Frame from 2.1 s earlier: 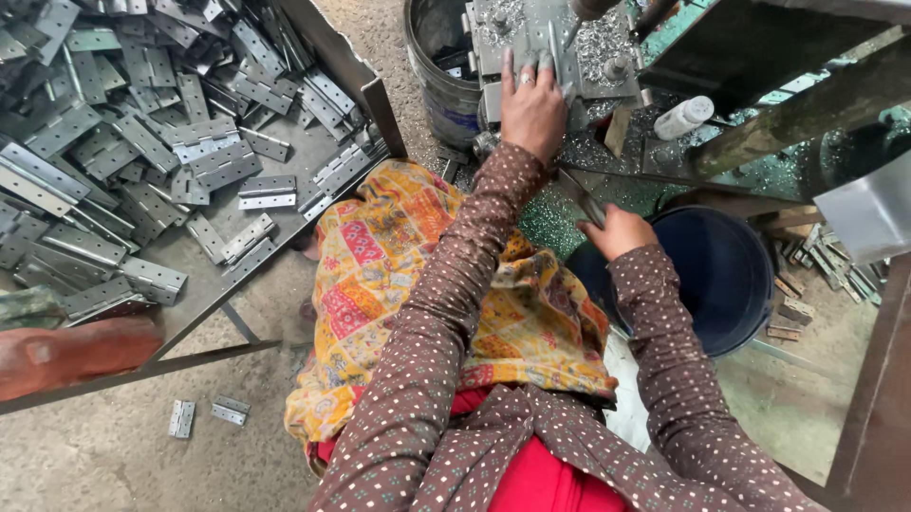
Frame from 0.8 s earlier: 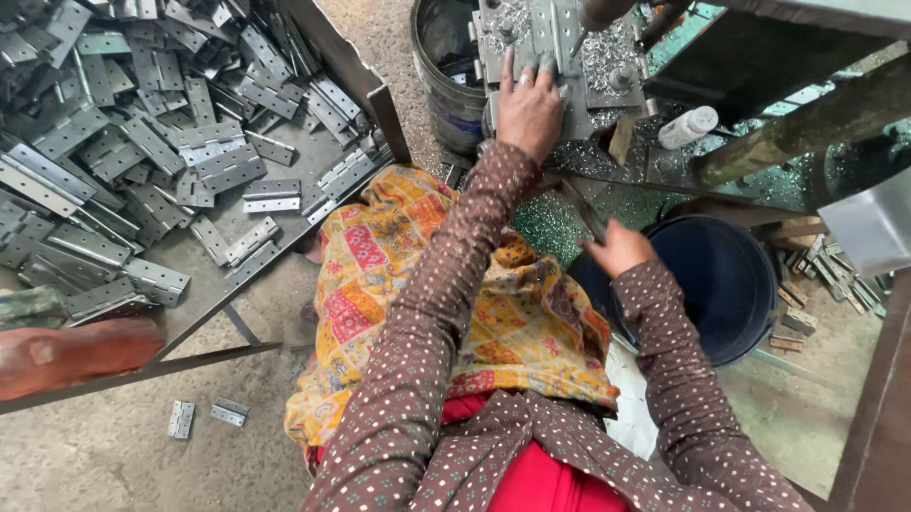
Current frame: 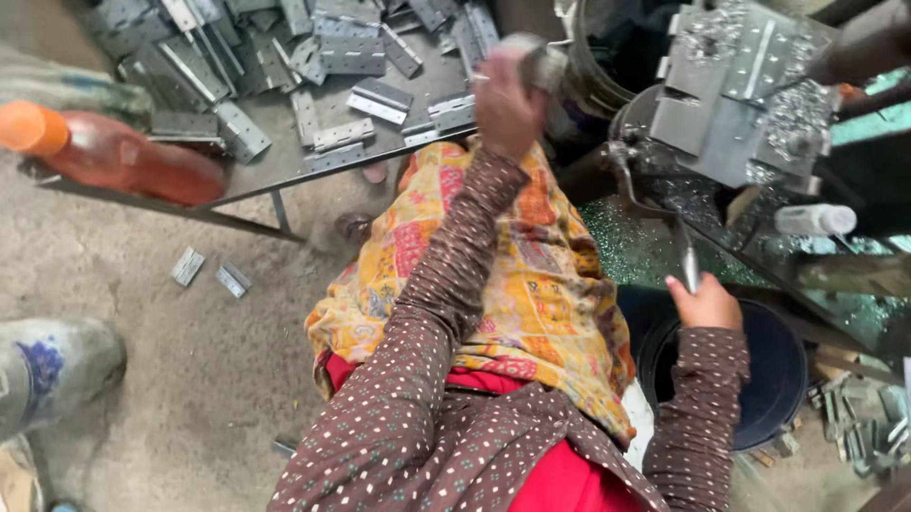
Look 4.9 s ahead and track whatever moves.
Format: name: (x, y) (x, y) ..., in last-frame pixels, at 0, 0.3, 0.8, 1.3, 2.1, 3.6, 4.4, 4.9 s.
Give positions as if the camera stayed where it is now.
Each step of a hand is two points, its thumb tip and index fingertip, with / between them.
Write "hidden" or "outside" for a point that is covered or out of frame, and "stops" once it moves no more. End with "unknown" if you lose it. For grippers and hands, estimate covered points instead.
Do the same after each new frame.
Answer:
metal drill press lever: (680, 239) (682, 236) (682, 229) (683, 227) (698, 240) (685, 256) (687, 253) (676, 258)
steel hinge: hidden hidden hidden (382, 59) (640, 68) (767, 98) (764, 87) (765, 88)
left hand: (542, 77)/(528, 50) (404, 68)/(372, 40) (353, 69)/(332, 44) (353, 74)/(344, 53) (616, 94)/(624, 80) (741, 156)/(728, 149) (725, 130)/(726, 128) (725, 131)/(733, 134)
right hand: (670, 282)/(694, 292) (670, 281)/(690, 298) (671, 274)/(690, 295) (670, 273)/(687, 291) (687, 274)/(715, 286) (674, 292)/(696, 299) (676, 286)/(698, 295) (662, 286)/(680, 293)

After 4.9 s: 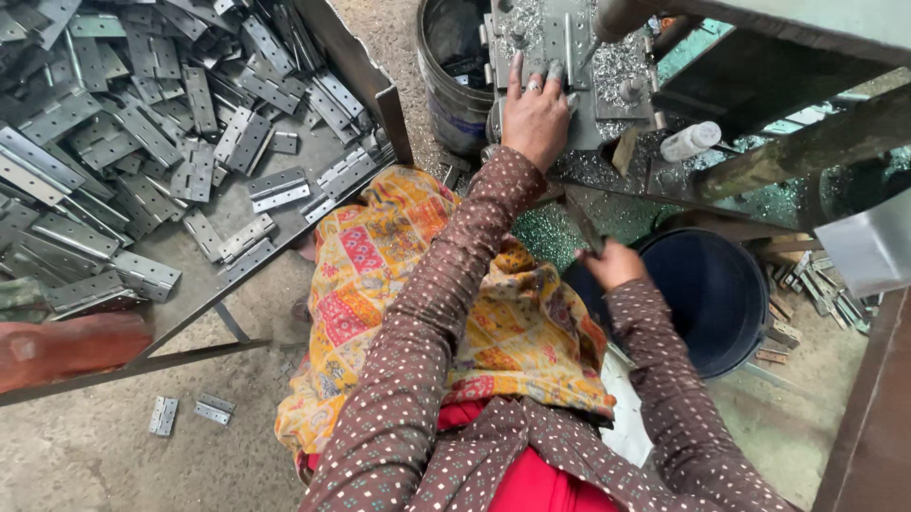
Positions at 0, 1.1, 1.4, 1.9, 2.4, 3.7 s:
steel hinge: (568, 48) (591, 149) (563, 118) (551, 83) (570, 87) (569, 60)
left hand: (555, 97)/(564, 96) (581, 173)/(583, 157) (562, 126)/(545, 114) (547, 103)/(544, 78) (586, 120)/(563, 103) (564, 109)/(556, 99)

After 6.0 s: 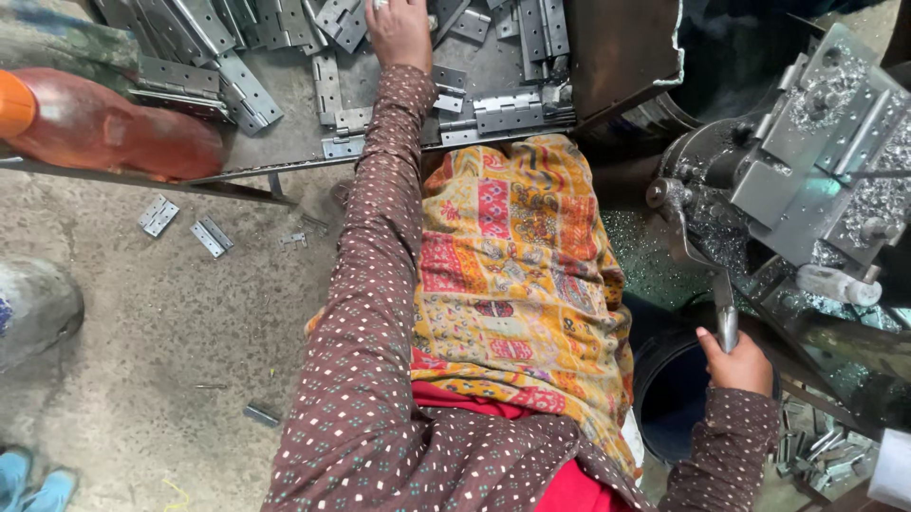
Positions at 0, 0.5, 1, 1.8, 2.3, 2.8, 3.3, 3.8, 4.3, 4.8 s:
metal drill press lever: (720, 283) (720, 294) (722, 313) (697, 304) (693, 306) (705, 308) (684, 303) (735, 310) (728, 316) (720, 310)
steel hinge: hidden (563, 41) (818, 224) (827, 195) (831, 195) (846, 172) (847, 184) outside (907, 232) (838, 173)
left hand: (402, 3)/outside (548, 78)/(568, 62) (781, 276)/(819, 240) (798, 237)/(803, 205) (798, 242)/(810, 204) (795, 230)/(794, 208) (796, 244)/(803, 223) (752, 263)/(799, 240) (777, 313)/(837, 261) (790, 238)/(787, 196)
right hand: (699, 329)/(715, 344) (703, 332)/(723, 337) (702, 338)/(724, 353) (680, 331)/(697, 340) (676, 328)/(692, 336) (690, 341)/(710, 348) (668, 328)/(684, 335) (710, 344)/(732, 357) (707, 341)/(726, 355) (702, 339)/(723, 353)

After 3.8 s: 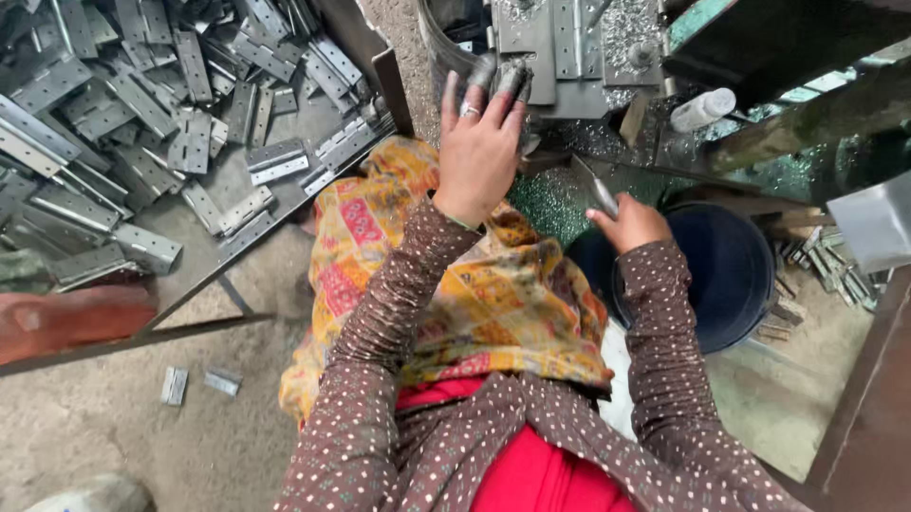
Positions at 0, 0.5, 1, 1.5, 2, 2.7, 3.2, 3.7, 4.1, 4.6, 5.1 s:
metal drill press lever: (591, 181) (590, 189) (583, 188) (576, 200) (575, 205) (599, 184) (587, 192) (589, 189) (585, 191) (574, 203) (575, 204)
steel hinge: (578, 38) (580, 42) (569, 33) (577, 21) (577, 10) (593, 109) (565, 83) (552, 54) (573, 62) (575, 56) (577, 33)
left hand: (512, 132)/(520, 94) (558, 158)/(562, 93) (574, 100)/(554, 71) (573, 87)/(562, 46) (574, 69)/(563, 33) (584, 147)/(587, 126) (568, 84)/(551, 77) (555, 93)/(517, 53) (566, 100)/(564, 80) (574, 104)/(566, 92) (576, 86)/(562, 75)
right hand: (588, 219)/(617, 220) (586, 218)/(613, 221) (583, 220)/(612, 221) (572, 227)/(591, 228) (575, 228)/(595, 226) (590, 215)/(618, 214) (584, 218)/(612, 220) (585, 221)/(612, 218) (581, 221)/(609, 220) (570, 229)/(588, 228) (574, 226)/(591, 225)

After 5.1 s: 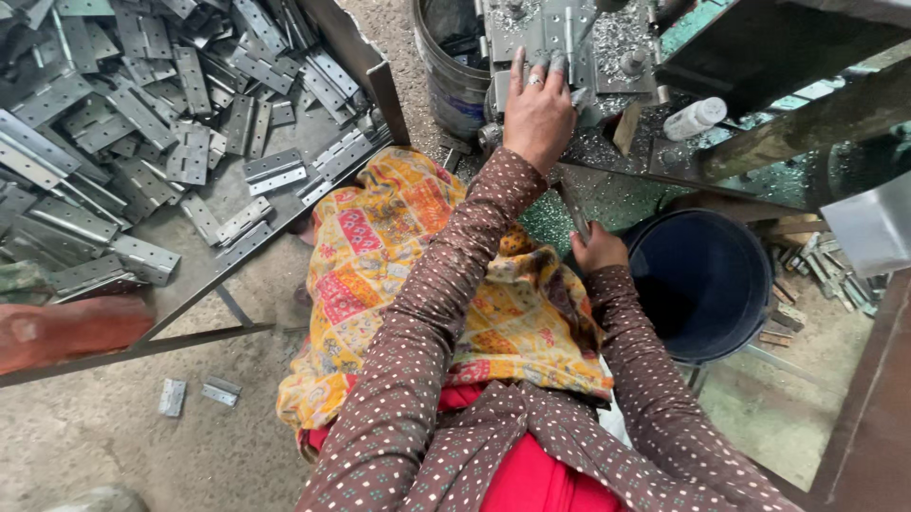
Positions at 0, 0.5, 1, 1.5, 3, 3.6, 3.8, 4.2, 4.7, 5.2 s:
metal drill press lever: (572, 208) (581, 199) (583, 200) (574, 204) (590, 189) (590, 193) (588, 194) (601, 208) (592, 199) (594, 197)
steel hinge: (568, 40) (563, 34) (561, 26) (558, 9) (570, 19) stops
steel hinge: (189, 154) (189, 154) (189, 154) (189, 154) (243, 154) (571, 94) (573, 92) (597, 146) (578, 86) (577, 82)
left hand: (568, 92)/(554, 82) (565, 83)/(553, 68) (568, 84)/(547, 84) (553, 80)/(550, 69) (275, 159)/(265, 141) (538, 146)/(531, 108) (573, 139)/(572, 98) (603, 180)/(615, 152) (592, 124)/(597, 99) (589, 136)/(594, 107)
right hand: (572, 230)/(589, 229) (582, 230)/(607, 232) (583, 230)/(606, 224) (573, 230)/(594, 222) (591, 221)/(614, 214) (588, 225)/(615, 222) (588, 226)/(615, 221) (590, 223)/(612, 217) (589, 225)/(618, 225) (589, 227)/(618, 225)

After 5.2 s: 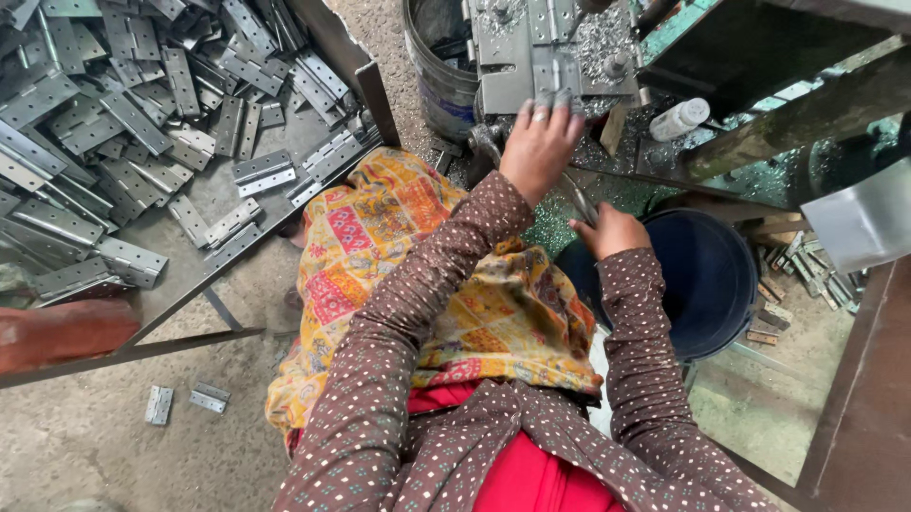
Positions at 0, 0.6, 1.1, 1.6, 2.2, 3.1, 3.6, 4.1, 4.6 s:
steel hinge: (555, 78) (555, 84) (553, 70) (553, 55) (558, 53) (557, 29) (553, 57) (595, 150) (531, 68)
left hand: (569, 133)/(574, 105) (556, 125)/(547, 100) (548, 101)/(545, 84) (564, 92)/(546, 76) (550, 97)/(546, 86) (549, 66)/(545, 59) (561, 115)/(556, 99) (576, 152)/(568, 130) (564, 83)/(555, 71)

